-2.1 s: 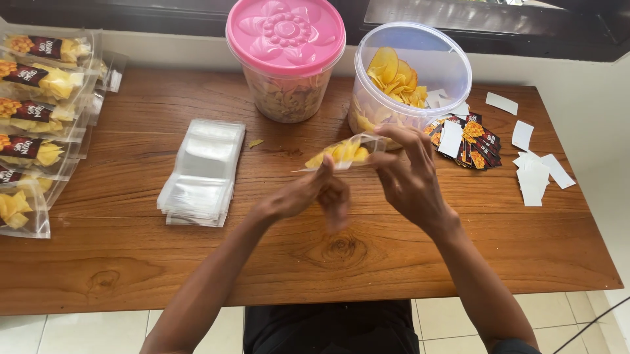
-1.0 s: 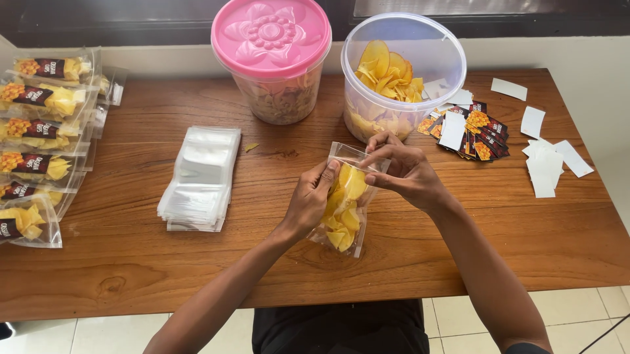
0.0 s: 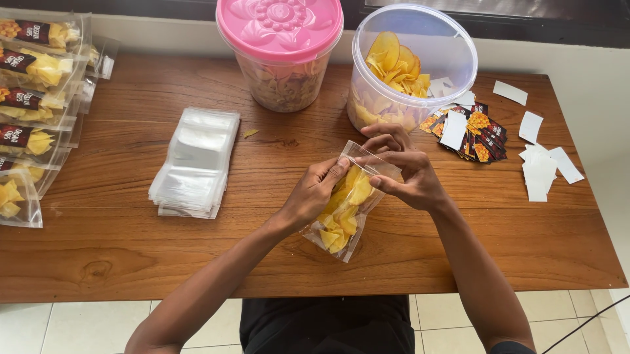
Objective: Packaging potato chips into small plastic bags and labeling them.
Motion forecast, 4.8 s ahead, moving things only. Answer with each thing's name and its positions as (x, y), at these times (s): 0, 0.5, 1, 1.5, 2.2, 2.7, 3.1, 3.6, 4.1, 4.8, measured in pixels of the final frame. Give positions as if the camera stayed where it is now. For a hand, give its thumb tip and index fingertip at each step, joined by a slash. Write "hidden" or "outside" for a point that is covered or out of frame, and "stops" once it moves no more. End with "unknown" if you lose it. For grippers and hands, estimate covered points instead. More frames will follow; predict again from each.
clear plastic bag of potato chips: (345, 203) (346, 202) (345, 207) (345, 183) (349, 190) (350, 206) (350, 212) (353, 217) (351, 221) (352, 228)
left hand: (348, 158)/(354, 182) (346, 159)/(358, 180) (351, 159)/(367, 169) (344, 154)/(350, 158) (350, 152)/(357, 152) (365, 172)/(372, 172) (362, 180)/(372, 179) (360, 183)/(365, 181) (342, 188)/(340, 193) (343, 197)/(342, 196)
right hand: (369, 180)/(358, 159) (372, 183)/(366, 162) (381, 183)/(369, 174) (374, 159)/(376, 161) (375, 161)/(375, 171) (372, 183)/(388, 193) (368, 185)/(382, 197) (367, 189)/(375, 197) (366, 192)/(369, 200) (365, 194)/(374, 204)

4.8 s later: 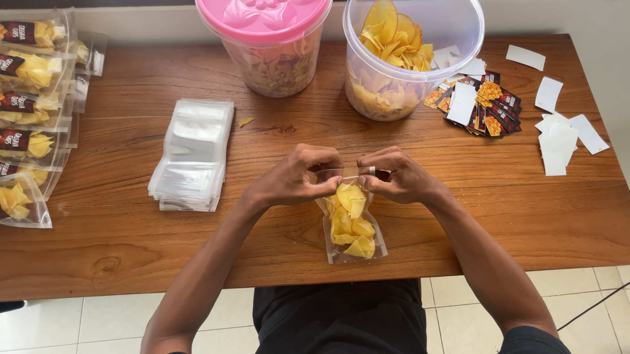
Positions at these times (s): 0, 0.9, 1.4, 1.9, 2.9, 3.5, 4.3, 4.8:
clear plastic bag of potato chips: (350, 214) (346, 214) (348, 214) (344, 194) (343, 188) (345, 207) stops
left hand: (339, 183)/(339, 182) (333, 180)/(338, 184) (335, 177)/(328, 187) (320, 158)/(313, 169) (318, 155)/(310, 168) (393, 215)/(395, 165) (366, 155)/(366, 89) (371, 116)/(396, 130)
right hand: (363, 177)/(373, 188) (358, 180)/(368, 187) (360, 175)/(359, 186) (363, 158)/(365, 169) (366, 151)/(374, 164) (386, 122)/(347, 103) (371, 166)/(381, 128) (444, 202)/(387, 212)

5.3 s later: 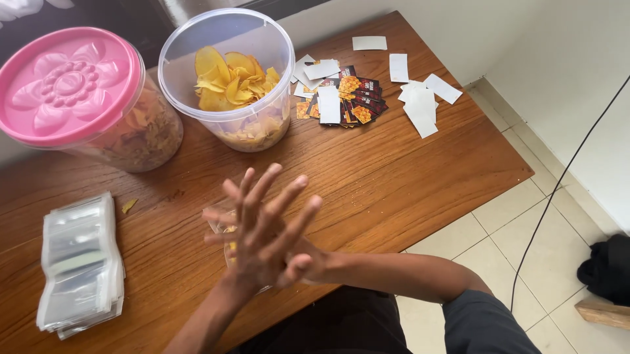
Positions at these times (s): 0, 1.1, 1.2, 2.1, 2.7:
printed label sticker with white backing: hidden (371, 91) (370, 90) (358, 73) (196, 190)
left hand: (303, 254)/(307, 206) (219, 199)/(229, 185) (215, 201)/(226, 183) (209, 207)/(225, 196) (219, 206)/(217, 197)
right hand: (257, 229)/(248, 168) (360, 91)/(367, 72) (364, 94)/(368, 80) (371, 68)/(371, 70) (232, 182)/(222, 174)

